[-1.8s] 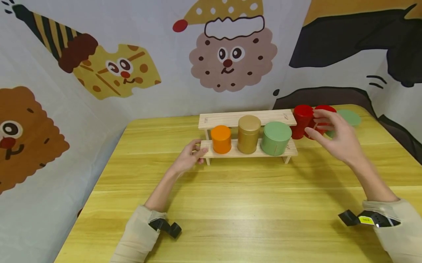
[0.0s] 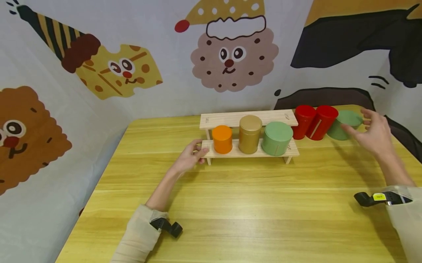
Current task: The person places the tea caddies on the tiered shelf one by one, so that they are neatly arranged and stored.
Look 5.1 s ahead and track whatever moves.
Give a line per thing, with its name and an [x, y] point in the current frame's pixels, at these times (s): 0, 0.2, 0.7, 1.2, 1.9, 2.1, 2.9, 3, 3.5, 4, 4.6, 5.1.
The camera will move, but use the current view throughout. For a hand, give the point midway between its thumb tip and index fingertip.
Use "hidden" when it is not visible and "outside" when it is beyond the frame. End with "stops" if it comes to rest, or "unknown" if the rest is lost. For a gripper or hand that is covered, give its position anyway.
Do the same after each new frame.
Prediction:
green tea caddy: [344, 124] [344, 124] [345, 124] [345, 125] [356, 122] [361, 120] [356, 106] [353, 106] [328, 101] [304, 98] [279, 91] [262, 87]
right hand: [358, 117] [355, 117] [354, 117] [353, 118] [367, 114] [372, 112] [368, 98] [364, 97] [338, 92] [312, 89] [284, 83] [266, 77]

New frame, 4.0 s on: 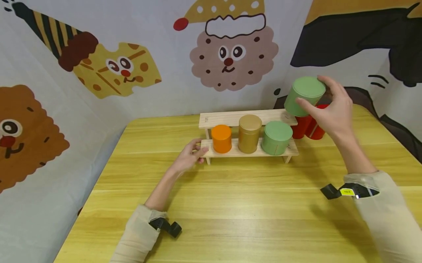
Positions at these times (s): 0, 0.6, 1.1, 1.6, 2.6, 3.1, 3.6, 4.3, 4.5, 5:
green tea caddy: [304, 96] [279, 90] [262, 86] [242, 91] [223, 99] [220, 105] stops
right hand: [312, 88] [284, 81] [265, 76] [244, 82] [225, 91] [220, 96] [219, 99] [218, 99] [219, 95] [236, 85]

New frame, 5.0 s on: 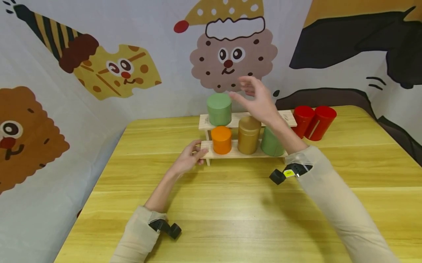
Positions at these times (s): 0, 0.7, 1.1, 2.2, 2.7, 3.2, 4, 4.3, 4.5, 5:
tall red tea caddy: [320, 123] [320, 123] [320, 123] [320, 123] [320, 123] [320, 123] [320, 124] [322, 124] [324, 121] [334, 113]
right hand: [236, 86] [269, 83] [281, 89] [328, 95] [335, 102] [332, 110] [327, 113] [330, 112] [334, 110] [345, 100]

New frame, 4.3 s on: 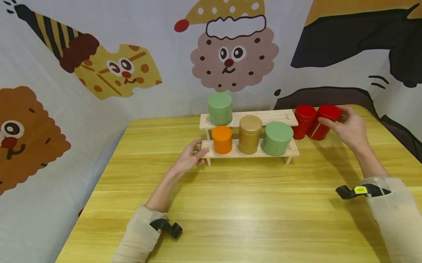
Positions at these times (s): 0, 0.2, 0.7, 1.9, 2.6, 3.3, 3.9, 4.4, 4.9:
tall red tea caddy: [324, 123] [327, 121] [336, 112] [326, 95] [295, 95] [273, 96] [258, 99] [251, 101] [248, 102]
right hand: [331, 111] [336, 109] [347, 99] [335, 80] [301, 80] [277, 82] [261, 86] [253, 89] [250, 90]

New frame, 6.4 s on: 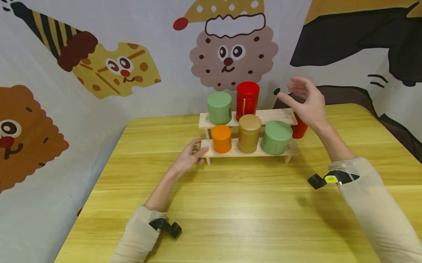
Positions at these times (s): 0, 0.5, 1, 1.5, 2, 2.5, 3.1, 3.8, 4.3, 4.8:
tall red tea caddy: [300, 126] [300, 126] [300, 126] [300, 126] [300, 126] [301, 121] [306, 116] [315, 107] [308, 105] [293, 105]
right hand: [288, 86] [306, 90] [321, 93] [322, 100] [311, 106] [306, 109] [315, 101] [325, 88] [318, 83] [300, 83]

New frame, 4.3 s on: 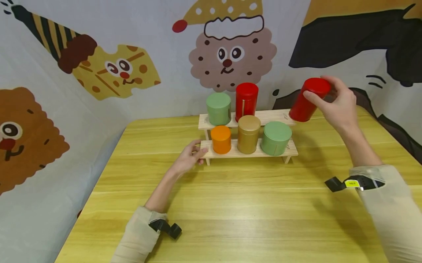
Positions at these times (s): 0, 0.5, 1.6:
tall red tea caddy: [309, 100] [293, 100] [276, 102]
right hand: [317, 83] [299, 84] [279, 86]

